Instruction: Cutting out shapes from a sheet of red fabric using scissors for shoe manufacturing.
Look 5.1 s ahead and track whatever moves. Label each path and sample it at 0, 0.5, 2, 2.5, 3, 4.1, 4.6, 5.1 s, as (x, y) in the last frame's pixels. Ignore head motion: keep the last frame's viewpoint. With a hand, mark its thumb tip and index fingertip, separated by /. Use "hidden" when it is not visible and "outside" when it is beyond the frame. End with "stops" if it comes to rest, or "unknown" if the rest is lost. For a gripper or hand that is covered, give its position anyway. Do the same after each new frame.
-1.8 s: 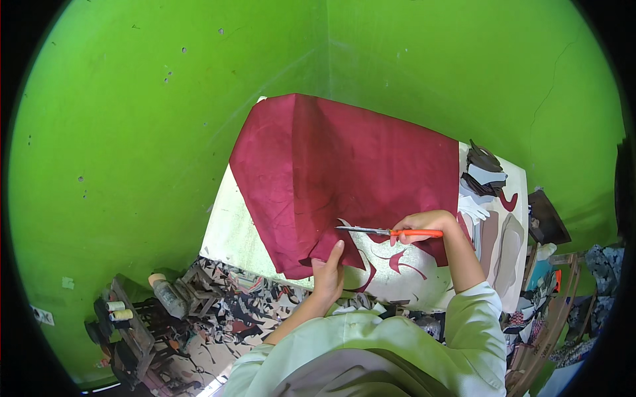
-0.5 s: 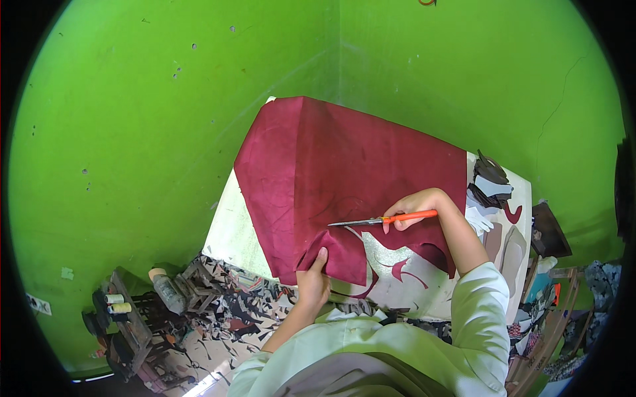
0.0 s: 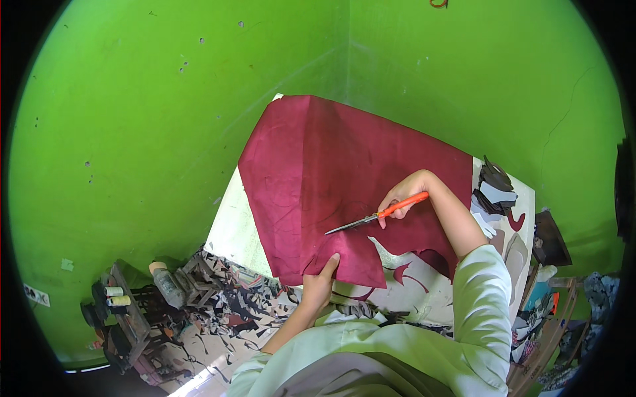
right hand: (398, 223)/(389, 227) (396, 216)/(386, 224) (398, 215)/(391, 221) (411, 219)/(393, 223) (407, 216)/(387, 218) (397, 211)/(383, 210) (391, 211)/(385, 212) (400, 215)/(382, 212)

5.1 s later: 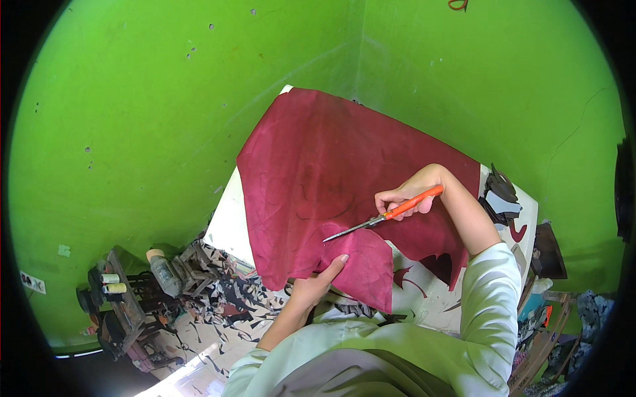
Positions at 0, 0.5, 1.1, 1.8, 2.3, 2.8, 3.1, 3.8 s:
scissors with orange and yellow handles: (384, 216) (389, 217) (461, 225) (454, 221) (451, 216) (473, 264) (416, 292) (443, 240)
large red fabric sheet: (349, 182) (349, 183) (363, 193) (379, 204) (380, 198) (384, 195) (383, 194) (378, 191)
left hand: (344, 258)/(333, 242) (340, 260)/(326, 241) (379, 243)/(370, 233) (389, 240)/(399, 235) (360, 233)/(370, 225) (384, 222)/(390, 214) (391, 219)/(398, 214) (397, 224)/(407, 227)
right hand: (406, 221)/(388, 216) (430, 217)/(397, 213) (456, 250)/(465, 230) (430, 236)/(453, 219) (432, 234)/(448, 218) (473, 272)/(456, 253) (422, 303)/(403, 290) (438, 228)/(436, 230)

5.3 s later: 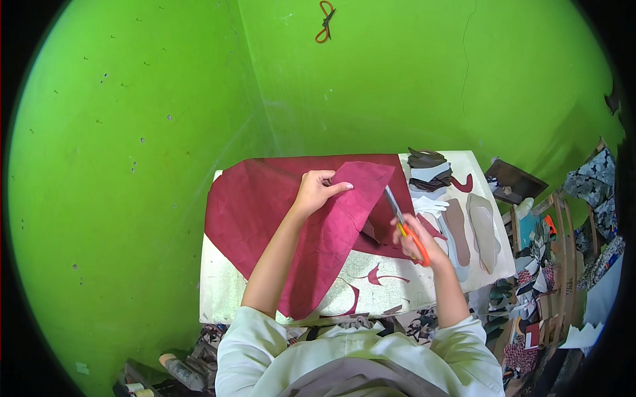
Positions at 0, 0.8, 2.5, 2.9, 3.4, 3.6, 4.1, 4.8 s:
scissors with orange and yellow handles: (404, 225) (391, 251) (370, 236) stops
left hand: (348, 186)/(335, 190) (343, 185)/(342, 181) (343, 176)/(339, 179) (345, 176)/(341, 180) (345, 177)/(341, 183) (345, 177)/(340, 183) (343, 176)/(340, 170) (323, 201)/(322, 192)
right hand: (399, 237)/(395, 227) (392, 260)/(385, 258) (373, 237)/(371, 247) (372, 240)/(371, 243) (368, 237)/(373, 245) (368, 237)/(372, 244) (366, 231)/(371, 239) (370, 232)/(370, 246)

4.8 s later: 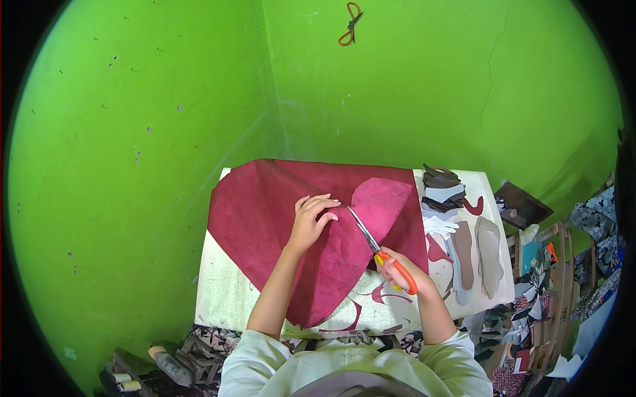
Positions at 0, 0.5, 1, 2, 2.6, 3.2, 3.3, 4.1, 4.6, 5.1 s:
scissors with orange and yellow handles: (380, 253) (383, 259) (378, 261) (380, 264) (380, 265) (375, 259) (373, 260) (367, 270) stops
left hand: (336, 216)/(336, 205) (340, 217)/(337, 211) (339, 218)/(336, 214) (360, 266)/(352, 255) (357, 256)/(354, 252) (362, 262)/(359, 257) (361, 263)/(357, 260) (356, 274)/(352, 272) (347, 271)/(343, 274) (351, 270)/(347, 272)
right hand: (384, 254)/(380, 265) (392, 262)/(382, 270) (380, 267)/(378, 273) (391, 269)/(375, 275) (401, 254)/(366, 275) (393, 250)/(366, 276) (390, 252)/(363, 276) (381, 264)/(361, 287) (388, 266)/(356, 282) (390, 260)/(359, 285)

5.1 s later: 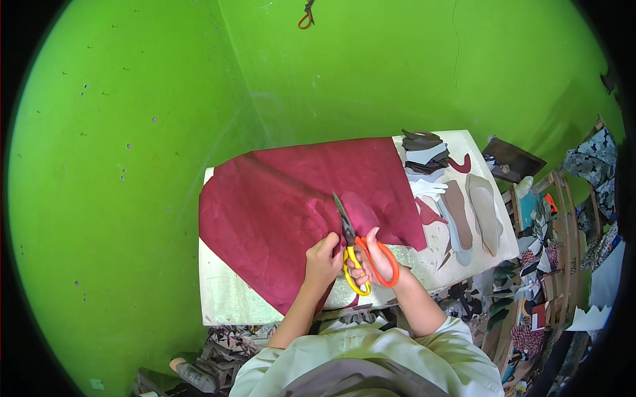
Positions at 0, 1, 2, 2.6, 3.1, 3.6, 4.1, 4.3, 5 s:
scissors with orange and yellow handles: (354, 242) (357, 247) (358, 184) (356, 207) (365, 201) (360, 220) (353, 238) (369, 224) (361, 229)
large red fabric sheet: (303, 206) (300, 205) (292, 210) (298, 223) (303, 220) (306, 220) (300, 219) stops
left hand: (338, 244)/(333, 247) (325, 248)/(320, 253) (315, 264)/(311, 264) (317, 281)/(317, 277) (342, 264)/(338, 257) (320, 259)/(333, 243) (326, 264)/(328, 256) (327, 271)/(326, 263) (324, 280)/(318, 273)
right hand: (375, 227)/(349, 258) (367, 243)/(356, 263) (346, 206)/(351, 188) (352, 230)/(349, 216) (358, 198)/(355, 198) (356, 241)/(350, 228) (356, 258)/(350, 244) (377, 244)/(367, 235) (372, 216)/(367, 239)

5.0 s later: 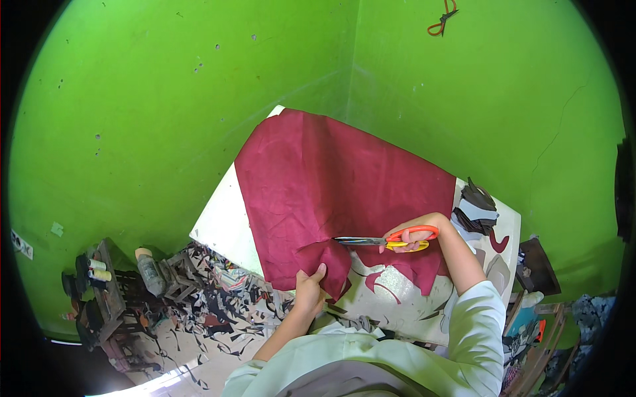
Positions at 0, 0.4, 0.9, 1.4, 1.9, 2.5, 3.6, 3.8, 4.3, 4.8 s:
scissors with orange and yellow handles: (387, 240) (376, 239) (384, 235) (418, 237) (413, 233) (423, 223) (380, 289) (394, 283) (379, 286) (394, 294)
large red fabric sheet: (336, 196) (336, 195) (336, 196) (340, 196) (346, 205) (347, 205) (349, 192) (351, 192) (351, 189) (349, 187)
left hand: (324, 264)/(324, 254) (325, 269)/(322, 259) (325, 268)/(321, 257) (347, 248)/(347, 240) (388, 250)/(381, 240) (364, 258)/(359, 238) (353, 233)/(370, 214) (351, 233)/(370, 215) (352, 233)/(374, 211) (351, 233)/(378, 214)
right hand: (404, 235)/(385, 253) (389, 239)/(375, 251) (401, 230)/(382, 248) (423, 252)/(413, 245) (395, 238)/(405, 234) (405, 225)/(415, 217) (407, 294)/(362, 291) (409, 287)/(377, 285) (395, 291)/(363, 287) (424, 309)/(379, 295)

